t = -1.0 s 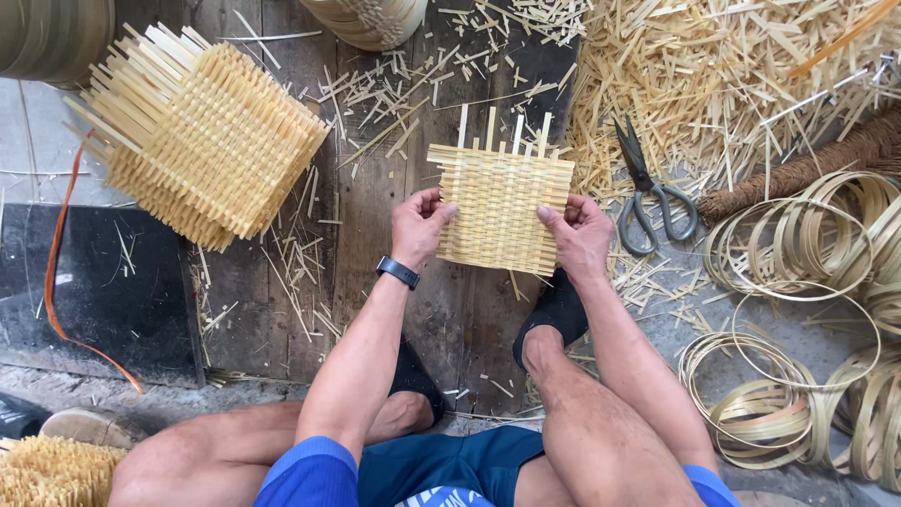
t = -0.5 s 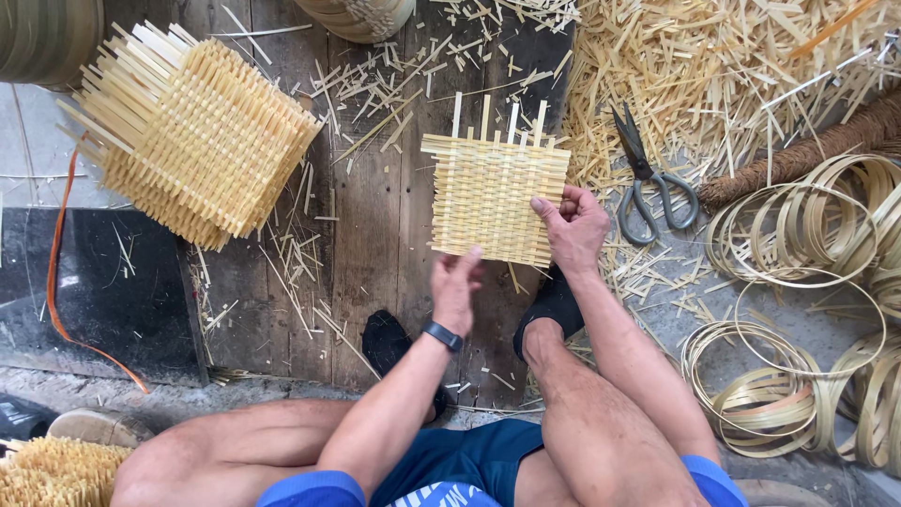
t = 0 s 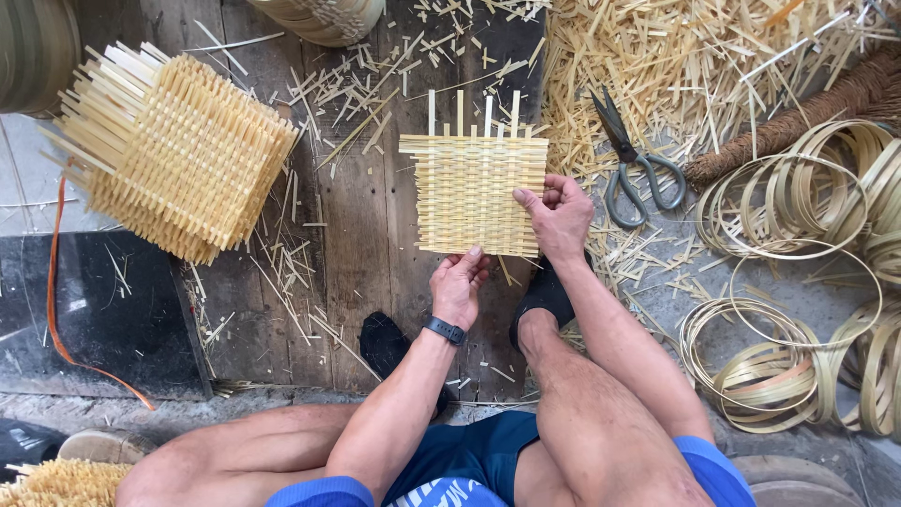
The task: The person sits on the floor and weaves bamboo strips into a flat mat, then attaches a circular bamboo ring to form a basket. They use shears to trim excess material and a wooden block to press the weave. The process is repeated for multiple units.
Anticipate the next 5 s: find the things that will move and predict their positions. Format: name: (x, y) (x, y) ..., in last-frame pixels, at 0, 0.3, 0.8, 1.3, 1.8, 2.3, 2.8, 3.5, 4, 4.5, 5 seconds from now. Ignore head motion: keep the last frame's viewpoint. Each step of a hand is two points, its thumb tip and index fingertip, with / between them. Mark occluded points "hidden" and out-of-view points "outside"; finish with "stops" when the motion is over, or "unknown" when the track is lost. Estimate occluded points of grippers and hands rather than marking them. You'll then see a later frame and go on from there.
square woven bamboo mat: (477, 194) (484, 193) (506, 200) stops
thin bamboo ring: hidden hidden hidden hidden (739, 187) (658, 291) (618, 287) (657, 282) (690, 277) (601, 333) (581, 352)
pale bamboo ring: hidden hidden hidden hidden (727, 185) (646, 282) (609, 281) outside outside stops
left hand: (475, 250)/(470, 251) (477, 250)/(470, 250) (483, 253)/(478, 249) (530, 288)/(526, 283) (599, 276)/(593, 240) (626, 266)/(622, 251) (585, 231)/(578, 208) (518, 241)/(515, 224) (589, 221)/(608, 203) (533, 243)/(554, 253) (494, 206)/(546, 240)
right hand: (518, 190)/(536, 179) (525, 190)/(541, 180) (711, 224)/(732, 221) (846, 202)/(884, 193) (809, 162)/(817, 163) (715, 252)/(729, 254) (654, 255)/(661, 251) outside (803, 341)/(784, 337) (599, 288)/(617, 278) (527, 287)/(540, 282)

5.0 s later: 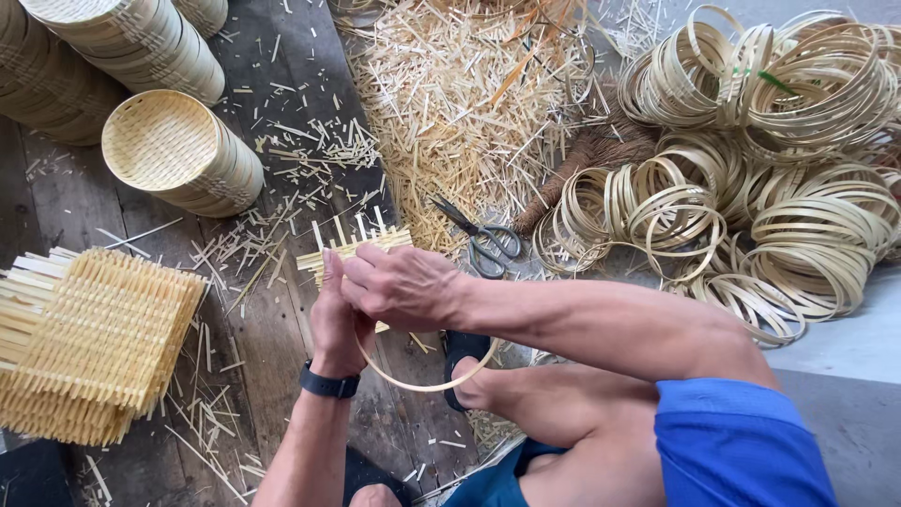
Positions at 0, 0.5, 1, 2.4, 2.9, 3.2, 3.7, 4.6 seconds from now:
thin bamboo ring: (425, 331) (338, 273) (359, 294) (369, 298) (375, 301) stops
left hand: (324, 253)/(369, 267) (261, 263)/(286, 279) (291, 276)/(300, 295) (329, 309)/(322, 308) (336, 311)/(327, 309) (335, 311)/(327, 310) (337, 318)/(331, 318) (357, 260)/(356, 261)
right hand: (364, 295)/(369, 286) (379, 206)/(373, 212) (402, 233)/(398, 262) (408, 284)/(410, 275) (412, 285)/(416, 279) (410, 285)/(414, 277) (410, 288)/(418, 286) (392, 338)/(396, 356)

